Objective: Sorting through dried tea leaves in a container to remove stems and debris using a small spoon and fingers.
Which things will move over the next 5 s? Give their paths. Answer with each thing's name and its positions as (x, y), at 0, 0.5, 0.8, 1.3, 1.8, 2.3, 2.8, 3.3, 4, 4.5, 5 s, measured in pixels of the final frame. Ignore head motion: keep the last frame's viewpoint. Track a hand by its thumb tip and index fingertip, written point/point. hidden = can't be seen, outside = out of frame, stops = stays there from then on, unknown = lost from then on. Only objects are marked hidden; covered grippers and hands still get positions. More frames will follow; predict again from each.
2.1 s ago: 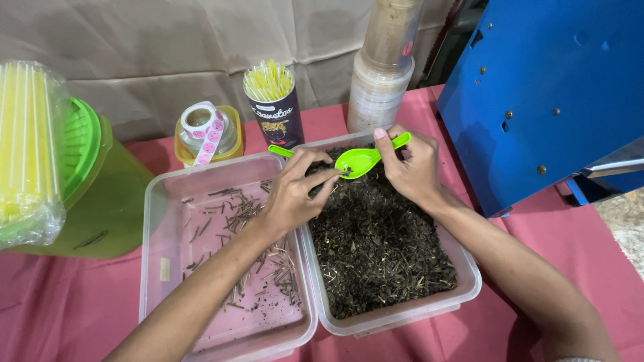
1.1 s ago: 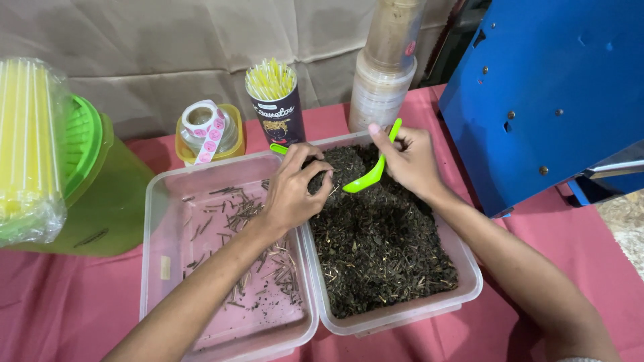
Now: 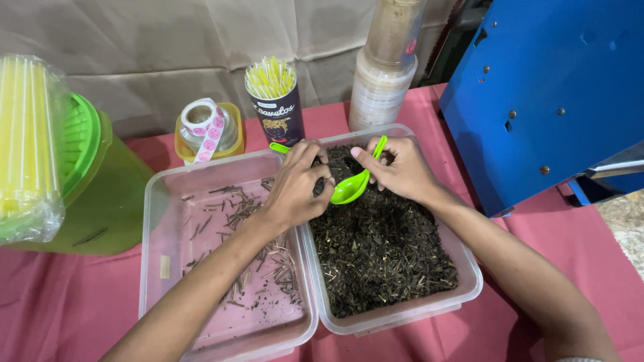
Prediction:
lime green plastic spoon: (360, 179) (362, 179) (362, 179) (360, 178) (361, 175) (363, 166) (365, 164) (365, 161) (364, 160) (346, 174) (297, 194)
small dried tea stem: hidden hidden hidden hidden hidden hidden (344, 173) (345, 177) (343, 171) (334, 184) hidden
left hand: (331, 182)/(325, 186) (331, 184)/(327, 186) (332, 186)/(328, 189) (332, 184)/(328, 186) (332, 178)/(331, 180) (333, 170)/(333, 170) (328, 184)/(343, 171) (340, 183)/(343, 178) (338, 175)/(338, 174) (324, 188)/(325, 187) (273, 217)/(276, 214)
right hand: (355, 154)/(365, 169) (359, 149)/(369, 167) (357, 153)/(368, 170) (357, 153)/(367, 168) (359, 150)/(368, 166) (365, 138)/(372, 153) (370, 136)/(376, 153) (371, 134)/(379, 152) (361, 136)/(375, 154) (343, 155)/(356, 160) (292, 173)/(309, 181)

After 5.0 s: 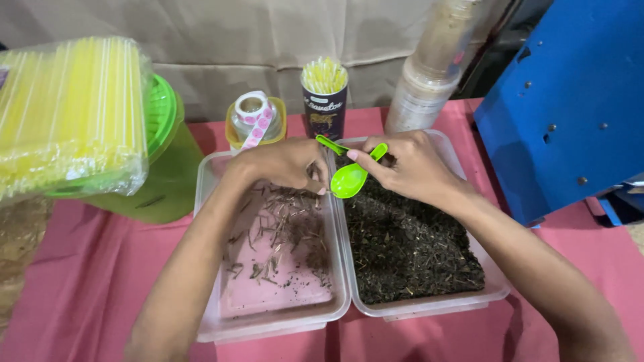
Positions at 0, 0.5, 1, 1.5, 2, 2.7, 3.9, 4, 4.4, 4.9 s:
lime green plastic spoon: (355, 174) (348, 179) (394, 150) (413, 177) (377, 232) (413, 187) (443, 135) (442, 141) (430, 157) (419, 156)
left hand: (323, 196)/(325, 194) (314, 190)/(323, 188) (354, 173)/(353, 171) (364, 169)/(360, 170) (361, 168)/(355, 169) (361, 166)/(358, 168) (353, 166)/(348, 171) stops
right hand: (354, 154)/(368, 163) (347, 162)/(353, 168) (403, 149)/(394, 146) (428, 176)/(404, 157) (379, 228)/(367, 227) (418, 185)/(405, 166) (454, 143)/(440, 131) (464, 156)/(439, 145) (449, 177)/(439, 172) (426, 163)/(418, 156)

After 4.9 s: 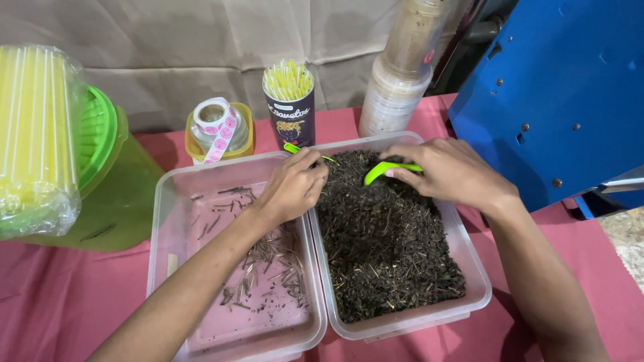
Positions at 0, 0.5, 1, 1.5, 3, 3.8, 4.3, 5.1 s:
lime green plastic spoon: (384, 167) (378, 162) (433, 186) (421, 219) (404, 180) (395, 166) (383, 158) (401, 158)
right hand: (392, 175)/(384, 166) (389, 172)/(383, 171) (414, 163)/(412, 145) (401, 184)/(400, 171) (399, 195)/(408, 188) (384, 176)/(381, 175) (384, 144)/(388, 140) (396, 148)/(395, 147)

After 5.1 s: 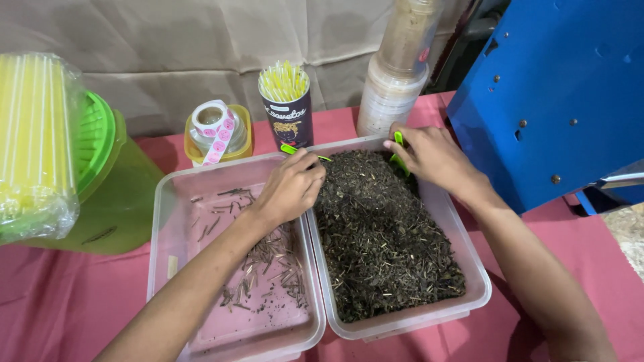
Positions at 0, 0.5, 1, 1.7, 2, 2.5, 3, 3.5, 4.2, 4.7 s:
lime green plastic spoon: (399, 157) (390, 159) (393, 165) (373, 151) (371, 169) (374, 169) (390, 295) (377, 293) (377, 237) (378, 196)
right hand: (393, 147)/(393, 146) (384, 170)/(390, 180) (380, 167)/(381, 175) (370, 150)/(375, 145) (391, 175)/(381, 174) (394, 169)/(383, 161) (400, 293)/(388, 291) (393, 297)/(371, 291) (385, 242)/(377, 240) (392, 205)/(380, 201)

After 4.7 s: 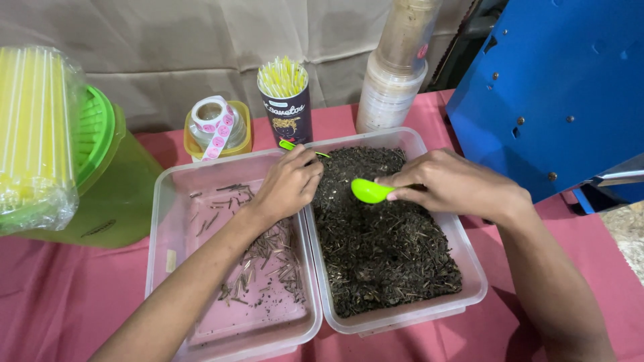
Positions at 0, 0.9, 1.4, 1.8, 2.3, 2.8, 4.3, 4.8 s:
lime green plastic spoon: (374, 191) (354, 259) (370, 199) (375, 172) (404, 266) (387, 242) (369, 167) (371, 157)
left hand: (316, 176)/(315, 181) (316, 176)/(314, 181) (316, 176)/(314, 180) (316, 177)/(314, 182) (316, 176)/(315, 181) (316, 176)/(315, 181) (318, 172)/(319, 173) (328, 172)/(326, 169)
right hand: (389, 199)/(377, 195) (364, 258)/(356, 261) (379, 201)/(364, 199) (385, 177)/(373, 167) (408, 272)/(400, 263) (398, 246)/(389, 243) (375, 177)/(364, 165) (374, 149)/(377, 146)

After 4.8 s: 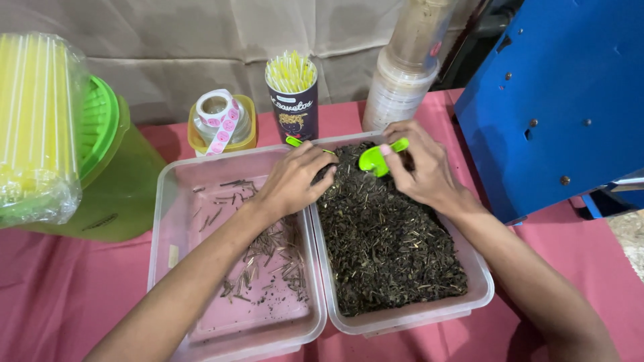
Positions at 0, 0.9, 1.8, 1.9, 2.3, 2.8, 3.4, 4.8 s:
lime green plastic spoon: (379, 156) (392, 192) (381, 167) (383, 160) (381, 153) (387, 147) (390, 151) (393, 150)
left hand: (334, 170)/(332, 167) (331, 168)/(328, 172) (331, 166)/(330, 168) (331, 166)/(331, 167) (336, 173)/(339, 171) (336, 179)/(344, 172) (365, 177)/(370, 164) (352, 172)/(357, 169)
right hand: (383, 148)/(386, 145) (384, 196)/(384, 196) (376, 159)/(373, 152) (384, 147)/(381, 140) (381, 143)/(376, 139) (395, 136)/(388, 135) (395, 135)/(389, 135) (395, 141)/(386, 131)

